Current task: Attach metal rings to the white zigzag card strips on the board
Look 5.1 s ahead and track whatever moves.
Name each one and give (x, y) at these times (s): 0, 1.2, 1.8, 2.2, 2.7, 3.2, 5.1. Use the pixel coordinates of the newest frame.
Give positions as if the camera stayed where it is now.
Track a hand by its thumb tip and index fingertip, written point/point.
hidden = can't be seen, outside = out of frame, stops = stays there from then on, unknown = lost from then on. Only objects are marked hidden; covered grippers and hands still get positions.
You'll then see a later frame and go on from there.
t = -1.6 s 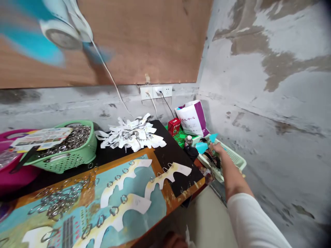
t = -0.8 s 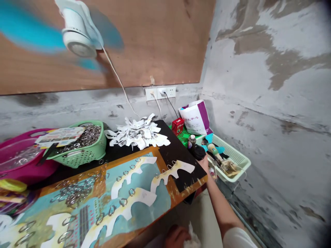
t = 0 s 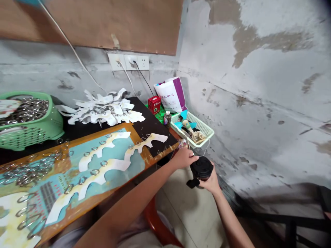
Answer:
black lidded cup: (202, 169) (204, 188) (203, 189) (205, 189) (206, 190) (222, 176) (170, 128)
crumpled white tissue: (184, 145) hidden (191, 181) (191, 181) (192, 183) (189, 193) (187, 185)
right hand: (196, 178)/(204, 160) (203, 198)/(208, 180) (204, 200)/(207, 182) (205, 200)/(208, 182) (206, 201)/(209, 182) (216, 179)/(227, 170) (186, 124)/(189, 122)

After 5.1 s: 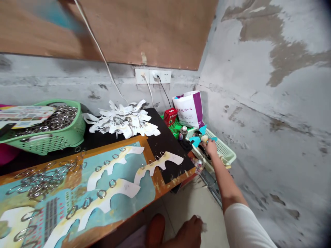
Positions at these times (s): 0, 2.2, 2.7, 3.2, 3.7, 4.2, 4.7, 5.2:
small fan with blue blades: (205, 141) hidden (218, 224) outside outside outside outside outside
crumpled white tissue: (203, 226) (236, 236) outside (224, 222) (215, 213) (214, 216) (196, 212) (199, 221)
left hand: (199, 239)/(205, 231) outside/(239, 236) outside (219, 233)/(228, 232) (209, 225)/(218, 217) (209, 229)/(215, 218) (191, 226)/(198, 217) (195, 234)/(201, 223)

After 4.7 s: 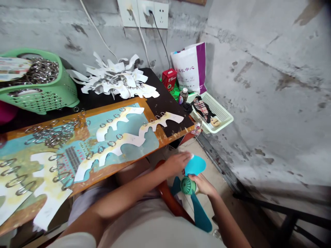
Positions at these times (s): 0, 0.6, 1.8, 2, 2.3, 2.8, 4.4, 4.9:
small fan with blue blades: (189, 185) (188, 186) (187, 187) (186, 184) (186, 182) (185, 183) (185, 184) (196, 177)
crumpled white tissue: (191, 156) (193, 162) (190, 167) (194, 156) (188, 163) (191, 156) (188, 153) (188, 158)
left hand: (187, 165)/(193, 159) (190, 170)/(195, 163) (190, 172)/(196, 169) (189, 165)/(194, 161) (185, 170)/(192, 167) (187, 166)/(192, 161) (192, 156)/(192, 154) (190, 160)/(191, 156)
right hand: (189, 175)/(185, 175) (190, 174)/(186, 177) (188, 174)/(184, 175) (188, 174)/(184, 176) (187, 174)/(183, 176) (186, 174)/(183, 177) (186, 174)/(186, 178) (200, 168)/(194, 170)

